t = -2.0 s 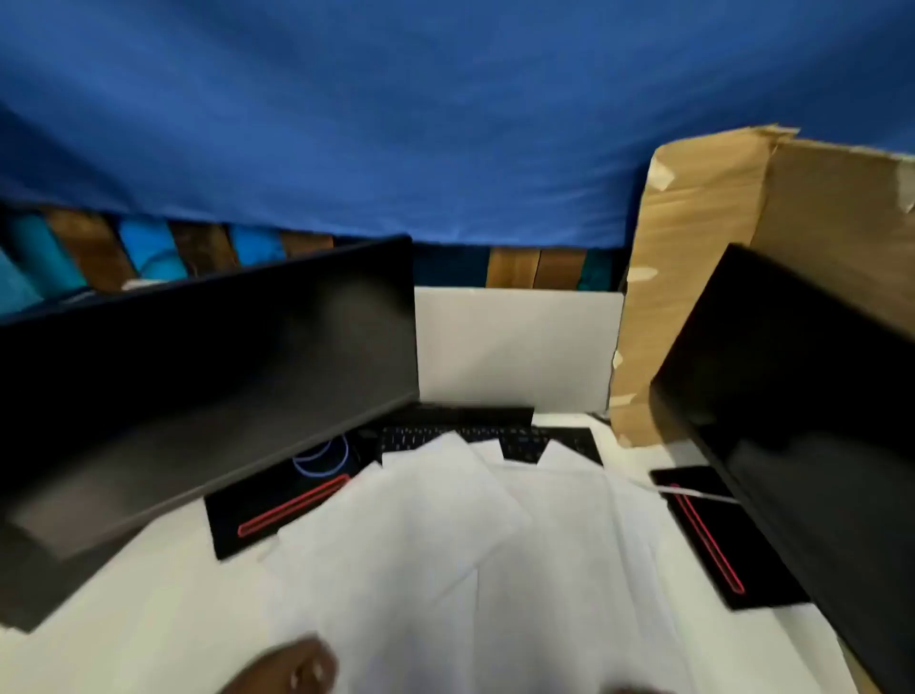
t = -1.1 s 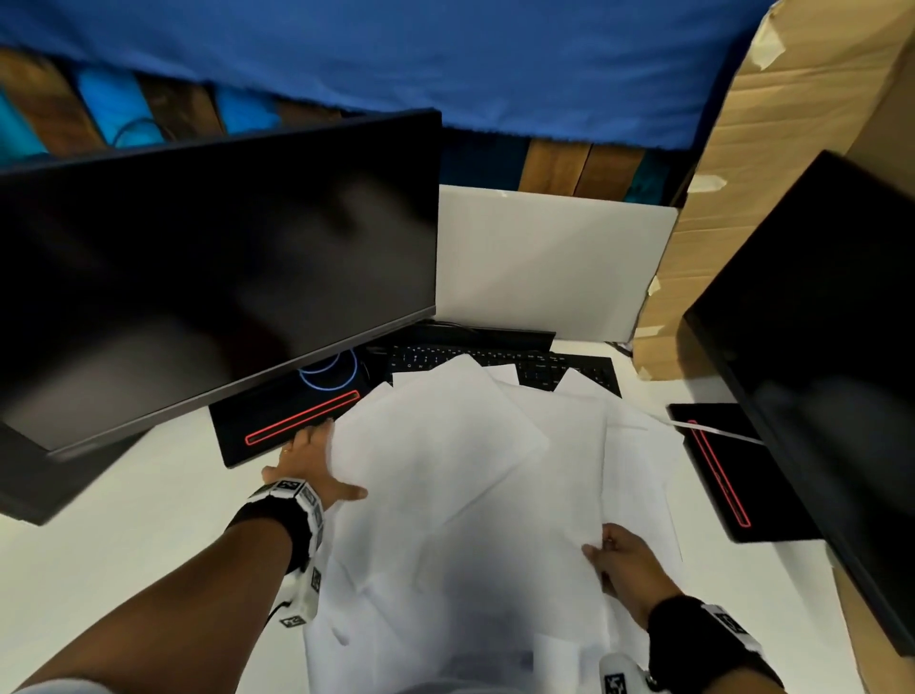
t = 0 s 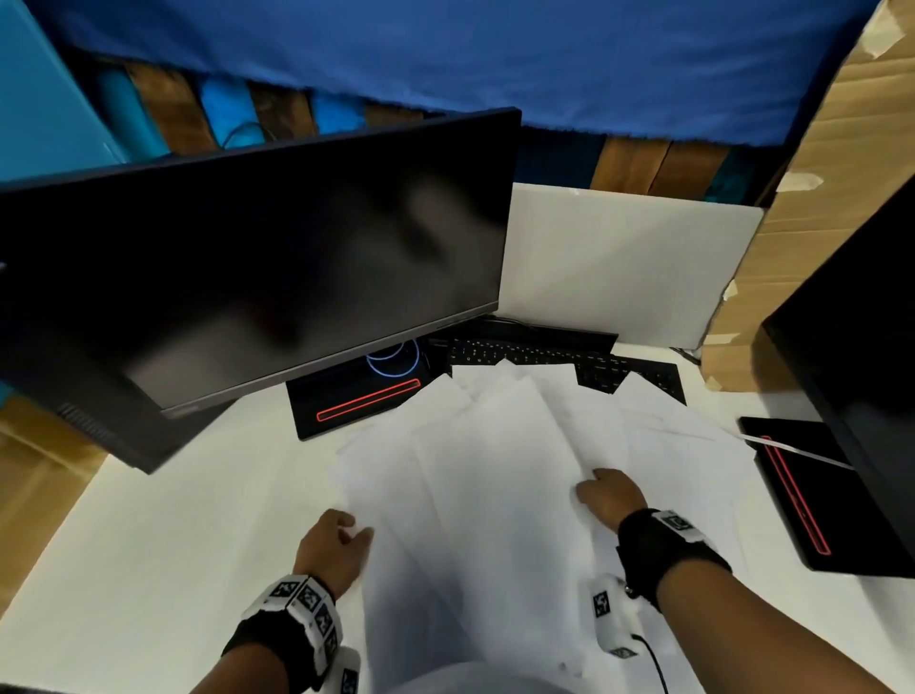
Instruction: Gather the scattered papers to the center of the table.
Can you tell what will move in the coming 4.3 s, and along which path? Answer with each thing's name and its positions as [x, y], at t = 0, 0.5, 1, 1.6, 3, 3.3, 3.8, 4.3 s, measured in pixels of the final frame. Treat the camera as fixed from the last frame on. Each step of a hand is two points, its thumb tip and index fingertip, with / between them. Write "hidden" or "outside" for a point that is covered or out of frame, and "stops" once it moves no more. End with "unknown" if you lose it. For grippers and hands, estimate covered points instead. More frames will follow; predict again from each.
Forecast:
white paper sheets: [500, 515] [478, 516] [492, 510] [511, 518] [522, 498] [501, 500] [510, 505] [501, 517]
left hand: [372, 530]/[355, 533] [368, 498]/[347, 485] [417, 526]/[375, 449] [429, 491]/[435, 496] [409, 451]/[408, 444] [403, 481]/[394, 470] [452, 526]/[439, 508] [369, 517]/[366, 514]
right hand: [575, 491]/[576, 490] [532, 515]/[526, 483] [585, 509]/[606, 498] [577, 548]/[568, 560] [654, 526]/[642, 511] [597, 515]/[590, 508] [551, 524]/[551, 500] [604, 556]/[654, 535]

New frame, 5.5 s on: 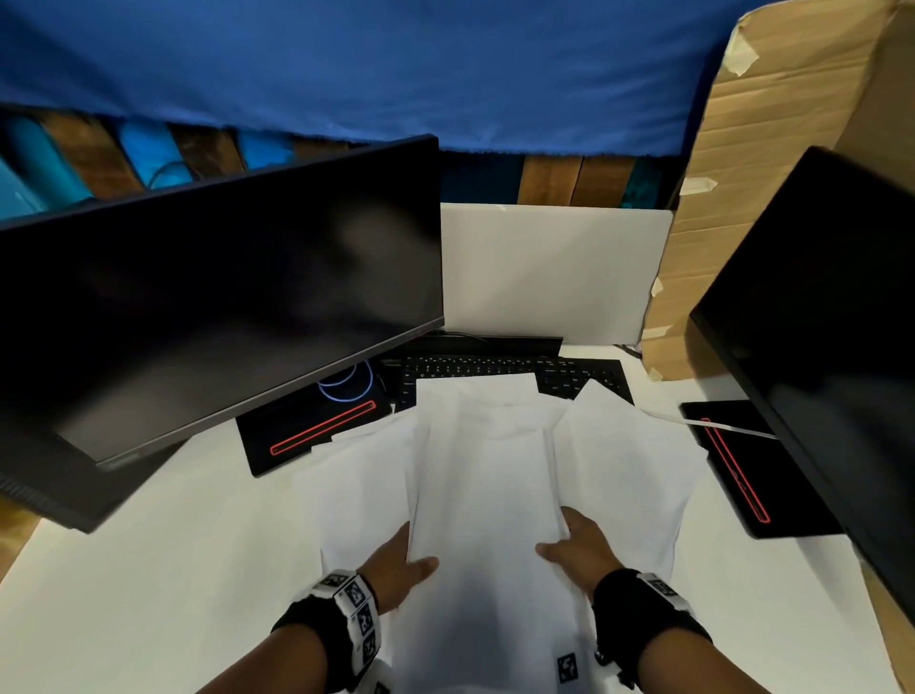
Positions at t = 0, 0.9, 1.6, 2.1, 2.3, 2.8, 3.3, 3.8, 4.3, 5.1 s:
white paper sheets: [486, 522] [483, 524] [453, 526] [445, 541] [438, 546] [417, 550] [427, 543] [442, 540] [454, 534] [423, 541]
left hand: [444, 557]/[432, 521] [395, 536]/[387, 528] [384, 550]/[374, 530] [357, 565]/[341, 544] [362, 563]/[350, 545] [359, 555]/[351, 545] [371, 552]/[360, 544] [348, 550]/[344, 534] [344, 552]/[344, 536] [368, 536]/[355, 529]
right hand: [535, 548]/[538, 517] [551, 538]/[554, 527] [532, 529]/[533, 511] [659, 549]/[660, 541] [704, 492]/[696, 475] [685, 364]/[678, 347] [484, 555]/[474, 543] [558, 523]/[588, 509] [589, 536]/[601, 517] [486, 546]/[486, 525]

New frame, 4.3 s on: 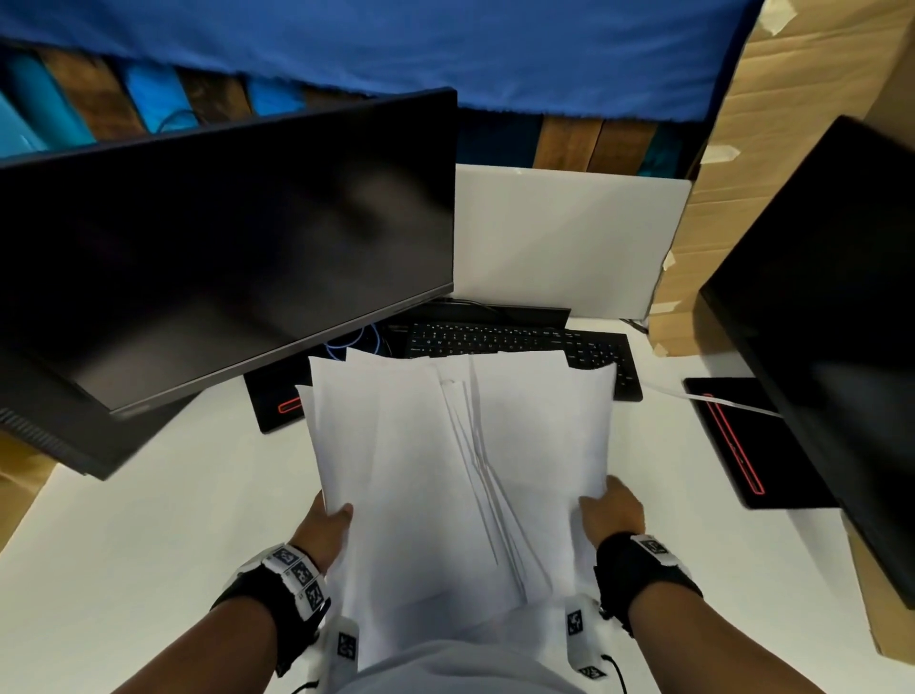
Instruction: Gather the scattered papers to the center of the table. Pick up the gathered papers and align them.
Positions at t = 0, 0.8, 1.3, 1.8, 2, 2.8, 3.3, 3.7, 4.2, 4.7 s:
white paper sheets: [457, 494] [427, 498] [420, 503] [434, 496] [442, 502] [475, 502] [487, 392] [488, 387] [489, 395] [482, 400]
left hand: [350, 507]/[350, 491] [374, 491]/[361, 485] [337, 516]/[322, 509] [364, 525]/[343, 493] [365, 532]/[347, 508] [412, 492]/[409, 505] [442, 461]/[425, 428] [435, 407]/[417, 362] [447, 414]/[429, 361] [430, 390]/[413, 356]
right hand: [588, 500]/[600, 483] [488, 505]/[489, 487] [510, 513]/[504, 519] [513, 502]/[511, 504] [573, 490]/[601, 479] [528, 515]/[539, 497] [545, 469]/[546, 440] [541, 416]/[558, 368] [532, 415]/[547, 355] [535, 385]/[571, 335]

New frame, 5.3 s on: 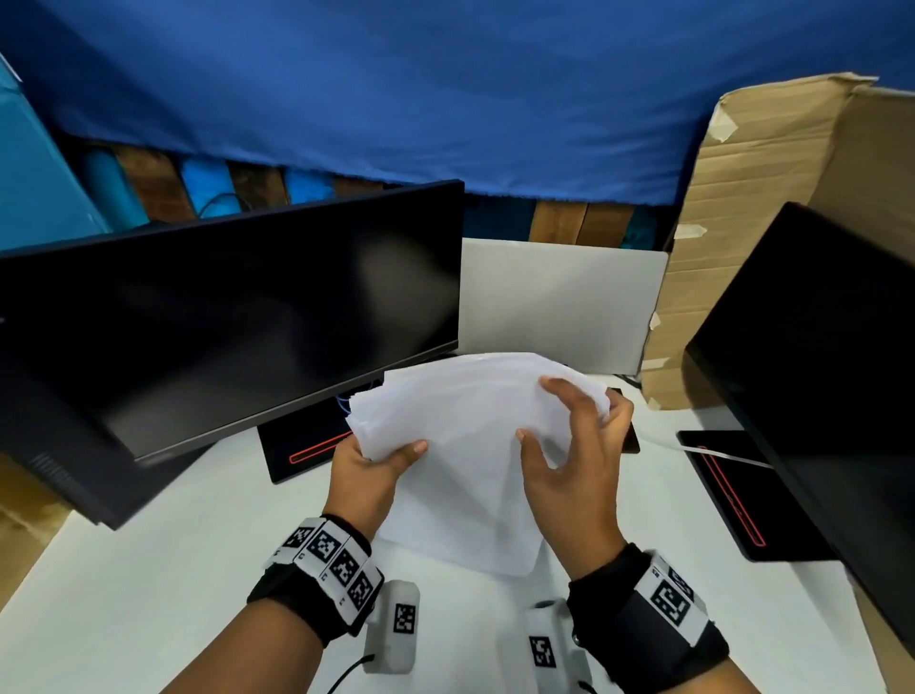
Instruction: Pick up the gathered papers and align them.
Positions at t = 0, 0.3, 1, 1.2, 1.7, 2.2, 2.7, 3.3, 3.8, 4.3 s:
white paper sheets: [469, 458] [463, 448] [464, 436] [462, 439] [467, 442] [477, 443] [474, 440] [479, 416] [478, 449] [480, 450]
left hand: [426, 445]/[413, 421] [433, 445]/[412, 409] [417, 368]/[417, 349] [386, 357]/[397, 366] [380, 355]/[389, 355] [421, 391]/[400, 376] [435, 432]/[423, 405] [431, 397]/[422, 367] [449, 479]/[426, 439] [446, 473]/[427, 434]
right hand: [527, 430]/[549, 376] [528, 426]/[555, 369] [517, 425]/[520, 384] [526, 419]/[552, 375] [518, 418]/[557, 372] [567, 412]/[607, 368] [517, 435]/[523, 417] [534, 406]/[545, 377] [506, 485]/[520, 453] [507, 468]/[525, 431]

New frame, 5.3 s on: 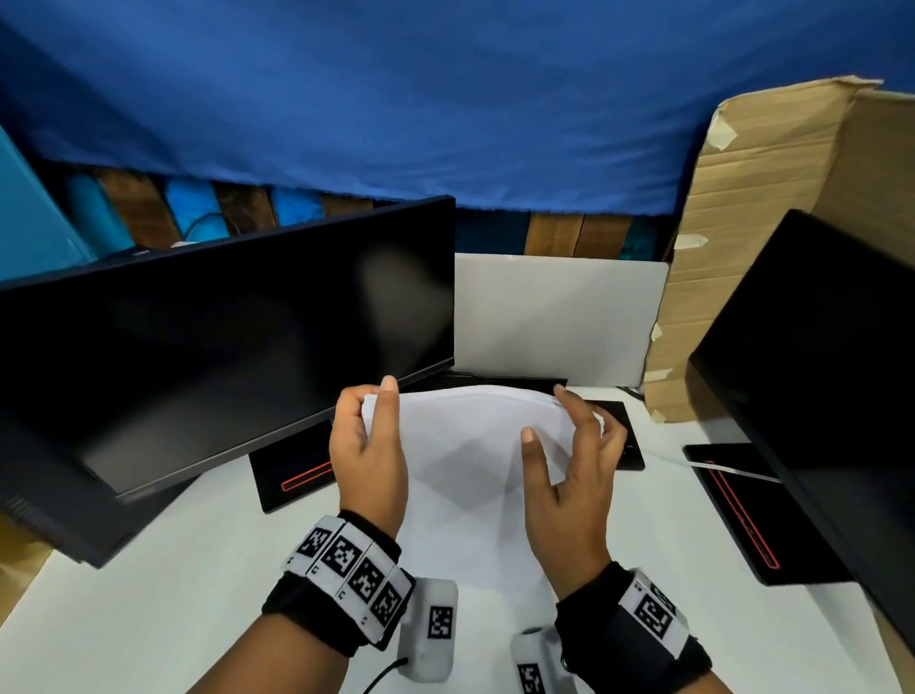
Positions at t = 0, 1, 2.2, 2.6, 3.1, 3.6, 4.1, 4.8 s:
white paper sheets: [472, 479] [477, 470] [474, 471] [473, 475] [469, 476] [492, 492] [468, 474] [476, 508]
left hand: [386, 379]/[393, 402] [429, 452]/[399, 418] [385, 462]/[400, 438] [391, 452]/[400, 431] [392, 461]/[397, 431] [432, 449]/[427, 410] [362, 468]/[358, 457] [381, 495]/[381, 476]
right hand: [532, 433]/[551, 388] [548, 459]/[559, 433] [553, 468]/[553, 433] [549, 461]/[551, 424] [526, 490]/[532, 460] [561, 468]/[521, 445] [586, 490]/[612, 436] [570, 513]/[591, 525]

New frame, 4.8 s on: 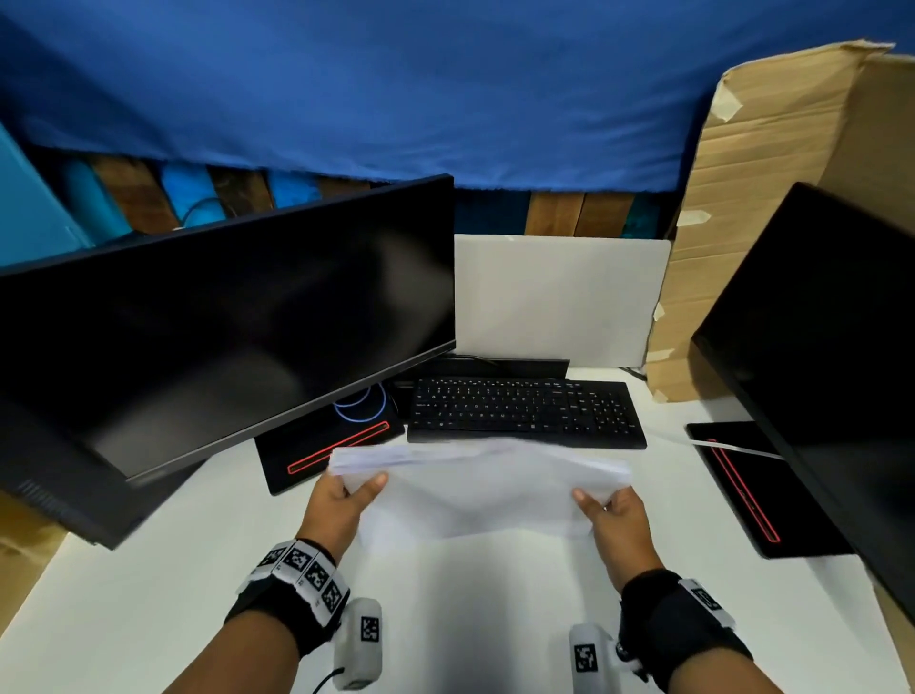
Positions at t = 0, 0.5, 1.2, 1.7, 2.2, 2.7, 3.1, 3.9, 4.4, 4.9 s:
white paper sheets: [479, 486] [481, 483] [471, 479] [481, 463] [476, 470] [474, 486] [476, 479] [470, 479] [468, 479] [474, 466]
left hand: [386, 475]/[385, 457] [379, 465]/[374, 452] [366, 473]/[359, 450] [348, 457]/[356, 469] [348, 464]/[353, 478] [360, 482]/[361, 463] [371, 495]/[359, 459] [390, 471]/[361, 447] [357, 437]/[363, 445] [362, 463]/[356, 448]
right hand: [572, 491]/[593, 501] [580, 490]/[585, 475] [584, 481]/[610, 436] [610, 478]/[601, 465] [604, 486]/[601, 460] [583, 492]/[592, 467] [578, 499]/[590, 463] [588, 479]/[611, 430] [591, 482]/[599, 443] [589, 475]/[600, 445]

